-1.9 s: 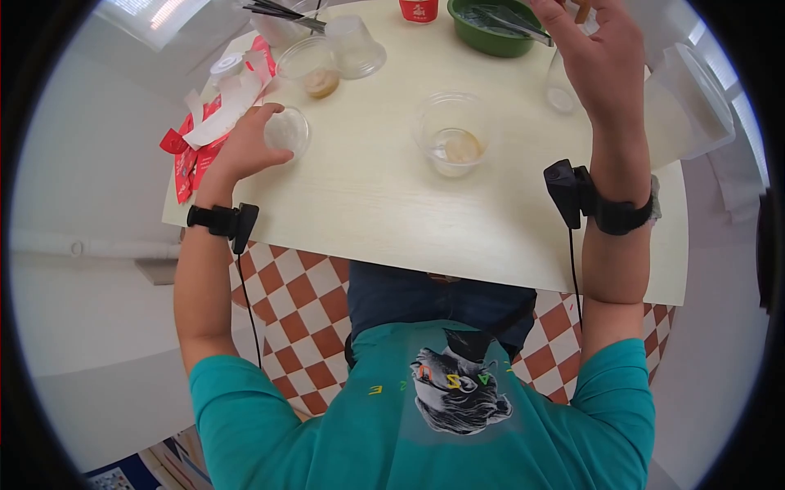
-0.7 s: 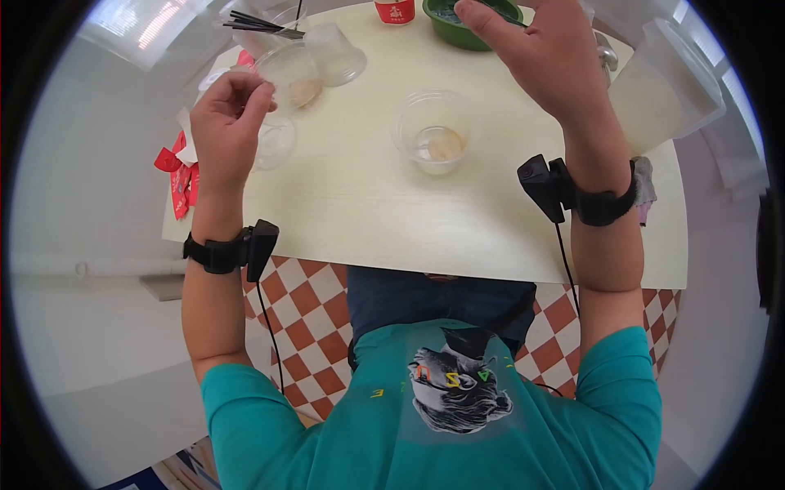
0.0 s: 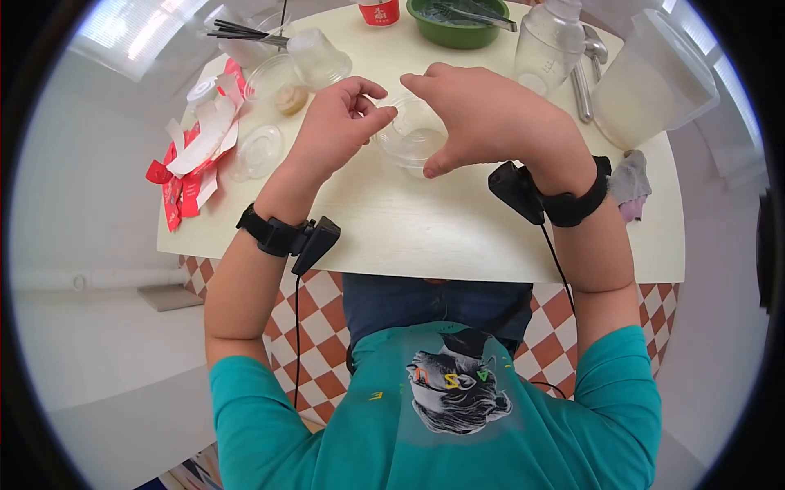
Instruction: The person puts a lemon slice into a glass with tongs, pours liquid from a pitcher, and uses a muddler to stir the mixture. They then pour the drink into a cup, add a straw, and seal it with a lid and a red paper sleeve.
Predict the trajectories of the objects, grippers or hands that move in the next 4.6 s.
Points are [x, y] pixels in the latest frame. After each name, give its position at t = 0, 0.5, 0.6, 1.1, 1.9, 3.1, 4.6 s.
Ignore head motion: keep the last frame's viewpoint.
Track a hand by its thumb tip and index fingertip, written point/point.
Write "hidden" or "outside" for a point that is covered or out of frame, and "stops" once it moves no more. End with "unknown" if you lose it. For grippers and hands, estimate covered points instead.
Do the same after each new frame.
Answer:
clear plastic lid: [408, 127] [402, 127] [397, 126] [399, 99] stops
black straw: hidden hidden hidden hidden hidden [336, 46] [398, 80]
left hand: [392, 110]/[383, 97] [402, 124]/[393, 102] [405, 124]/[395, 99] [380, 104]/[370, 79] [233, 36]/[229, 41] outside/[257, 4] [362, 50]/[355, 43]
right hand: [438, 162]/[419, 88] [417, 167]/[423, 91] [408, 165]/[416, 85] [407, 163]/[409, 80] [398, 141]/[416, 67] [400, 143]/[413, 72] [402, 145]/[416, 74]

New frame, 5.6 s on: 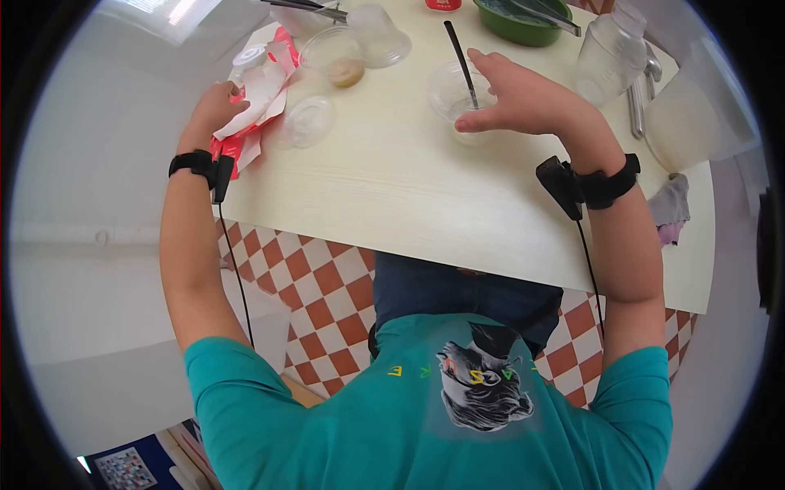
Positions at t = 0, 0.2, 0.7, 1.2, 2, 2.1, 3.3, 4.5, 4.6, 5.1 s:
red paper sleeve with white inside: hidden hidden [237, 106] [215, 69] outside outside [483, 22] [522, 23] [523, 24] [522, 43]
left hand: [245, 103]/[236, 93] [236, 125]/[222, 118] [226, 130]/[216, 129] [179, 93]/[176, 89] outside outside outside outside/[490, 5] outside/[489, 5] [505, 2]/[502, 16]
right hand: [461, 126]/[476, 58] [459, 113]/[484, 51] [458, 101]/[489, 43] [459, 103]/[492, 44] outside [580, 14]/outside [519, 64]/[525, 47] [530, 19]/[534, 14] [533, 19]/[535, 14] [517, 34]/[523, 28]

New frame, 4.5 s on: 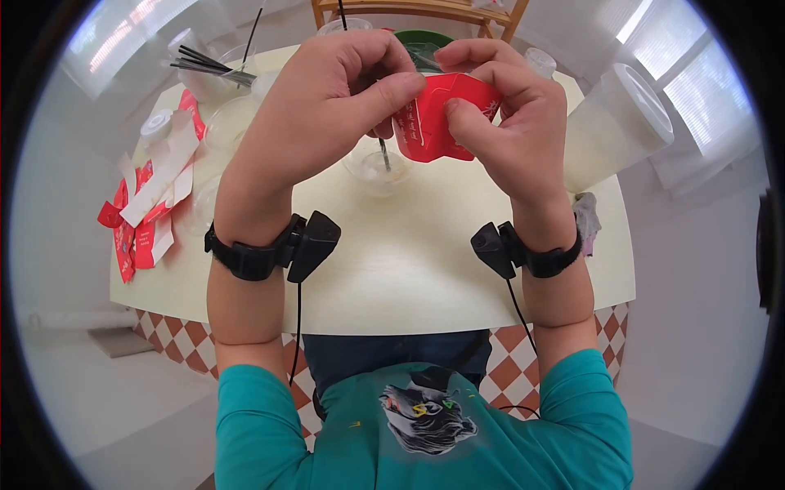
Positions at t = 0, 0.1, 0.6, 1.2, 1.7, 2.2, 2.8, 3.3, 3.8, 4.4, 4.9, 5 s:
clear plastic lid: [379, 156] [379, 156] [379, 156] [379, 156] [379, 156] [379, 156] [379, 156] [379, 146] [452, 79] [369, 133] [373, 139] [375, 136]
clear plastic drink cup: [380, 170] [380, 170] [380, 170] [380, 170] [380, 170] [380, 170] [380, 170] [379, 162] [432, 101] [366, 144] stops
black straw: [384, 153] [384, 153] [384, 153] [384, 153] [384, 153] [384, 153] [384, 153] [382, 123] [475, 55] [396, 88] stops
red paper sleeve with white inside: [442, 113] [443, 113] [439, 133] [439, 137] [436, 127] [405, 129] [270, 105] [305, 110] [341, 129] [356, 159] [358, 161] [361, 166]
left hand: [422, 81]/[411, 94] [421, 84]/[409, 94] [426, 90]/[420, 104] [425, 86]/[427, 106] [412, 73]/[418, 89] [421, 182]/[396, 28] [312, 153]/[261, 38] [334, 140]/[299, 64] [357, 166]/[342, 92] [393, 188]/[371, 98] [390, 193]/[373, 105] [389, 195]/[372, 106]
right hand: [451, 108]/[452, 97] [454, 108]/[454, 97] [436, 126]/[441, 114] [431, 123]/[436, 91] [439, 114]/[432, 93] [437, 131]/[435, 110] [395, 138]/[418, 64] [385, 191]/[387, 114] [436, 129]/[455, 53] [369, 183]/[382, 80] [358, 153]/[381, 92] [360, 145]/[382, 92]

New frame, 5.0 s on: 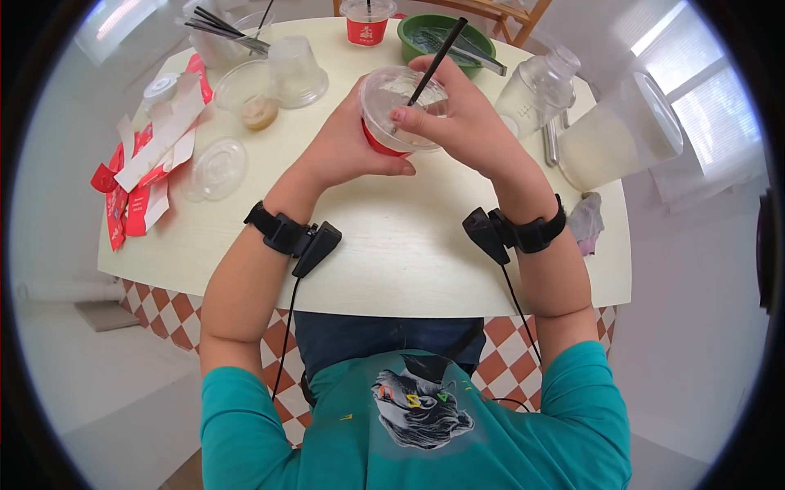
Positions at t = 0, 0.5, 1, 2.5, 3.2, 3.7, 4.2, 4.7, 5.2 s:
clear plastic lid: [404, 108] [403, 97] [397, 112] [365, 68] [315, 23] [307, 16] stops
clear plastic drink cup: [399, 119] [395, 112] [392, 123] [365, 89] [319, 41] [310, 32] stops
black straw: [434, 66] [438, 62] [428, 72] [359, 44] [309, 1] outside outside outside outside
red paper sleeve with white inside: [384, 137] [384, 131] [383, 143] [363, 105] [323, 56] [319, 43] [304, 34] stops
left hand: [410, 170]/[400, 80] [410, 162]/[393, 87] [410, 172]/[405, 93] [276, 51]/[278, 45] [250, 49]/[251, 44] [262, 49]/[264, 47] [267, 52]/[269, 50] [298, 59]/[300, 59] [362, 92]/[359, 87]
right hand: [390, 114]/[412, 67] [397, 98]/[415, 64] [395, 122]/[397, 75] [386, 114]/[384, 88] [337, 51]/[330, 42] [328, 39]/[316, 32] [327, 32]/[311, 23] [433, 48]/[439, 1] [516, 97]/[577, 60]

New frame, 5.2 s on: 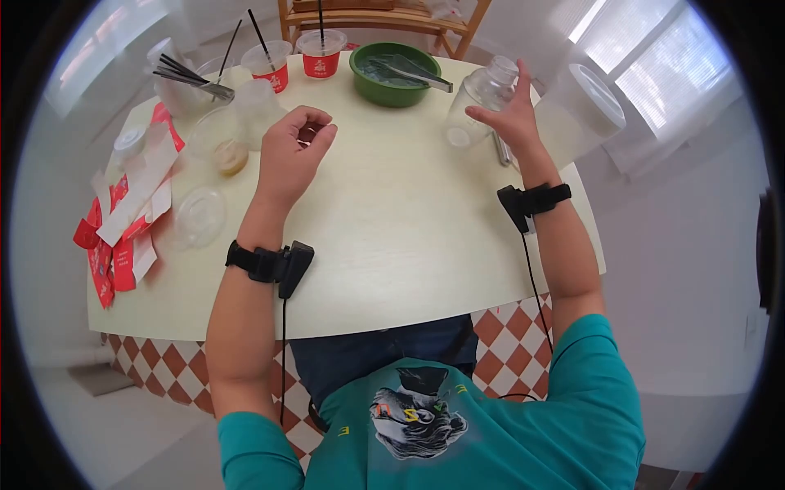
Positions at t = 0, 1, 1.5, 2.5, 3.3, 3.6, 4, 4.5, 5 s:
clear measuring shaker glass: [472, 116] [384, 161] [384, 161] [383, 163] stops
clear domed shaker top: [494, 81] [390, 131] [461, 77] [464, 113] hidden hidden hidden [463, 120] [463, 120]
clear cup of lemon slices: [222, 142] [222, 142] [222, 142] [222, 142] [222, 142] [223, 142] [221, 140] [264, 124] [290, 136]
metal tongs: [420, 77] [420, 77] [420, 77] [420, 77] [416, 77] [405, 72] [404, 70] [429, 62] [325, 118]
left hand: [330, 127]/[326, 122] [395, 203]/[382, 132] [390, 203]/[383, 129] [392, 206]/[384, 130] [241, 114]/[190, 88] [242, 141]/[195, 110] [239, 142]/[198, 105] [276, 157]/[249, 76] [296, 169]/[282, 80]
right hand: [466, 109]/[517, 64] [371, 190]/[387, 111] [424, 135]/[457, 54] [448, 134]/[482, 106] [427, 93]/[439, 76] [409, 84]/[429, 78] [417, 79]/[433, 77] [451, 73]/[453, 63] [375, 100]/[361, 87]

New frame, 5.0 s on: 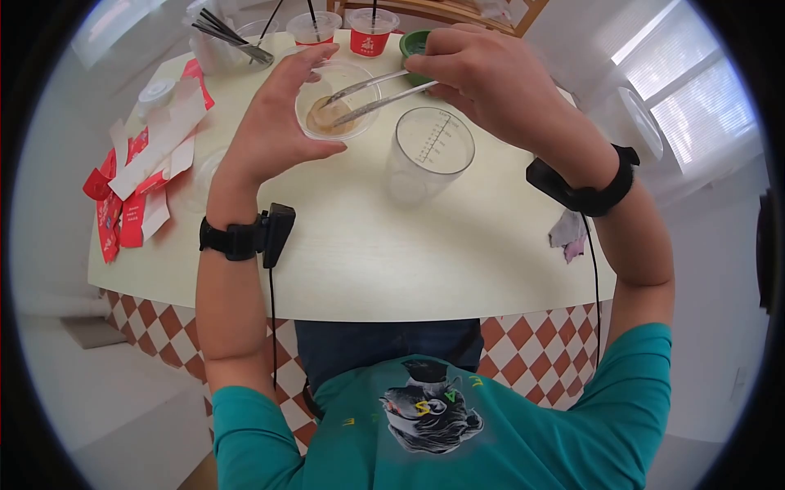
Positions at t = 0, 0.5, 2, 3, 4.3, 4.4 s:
clear cup of lemon slices: [336, 105] [347, 111] [339, 123] [283, 123] [258, 115] [258, 115]
metal tongs: [381, 92] [367, 101] [518, 138] [456, 60] [466, 74] [466, 74]
steel muddler with black tip: [538, 115] [538, 115] [538, 115] [538, 115] [552, 129] [551, 128]
left hand: [337, 142]/[337, 47] [351, 147]/[355, 54] [345, 141]/[334, 68] [294, 129]/[267, 74] [393, 135]/[372, 60] [415, 157]/[402, 71]
right hand: [434, 83]/[422, 68] [417, 81]/[416, 82] [573, 134]/[563, 114] [476, 70]/[487, 68] [525, 161]/[527, 160] [523, 160]/[526, 157]

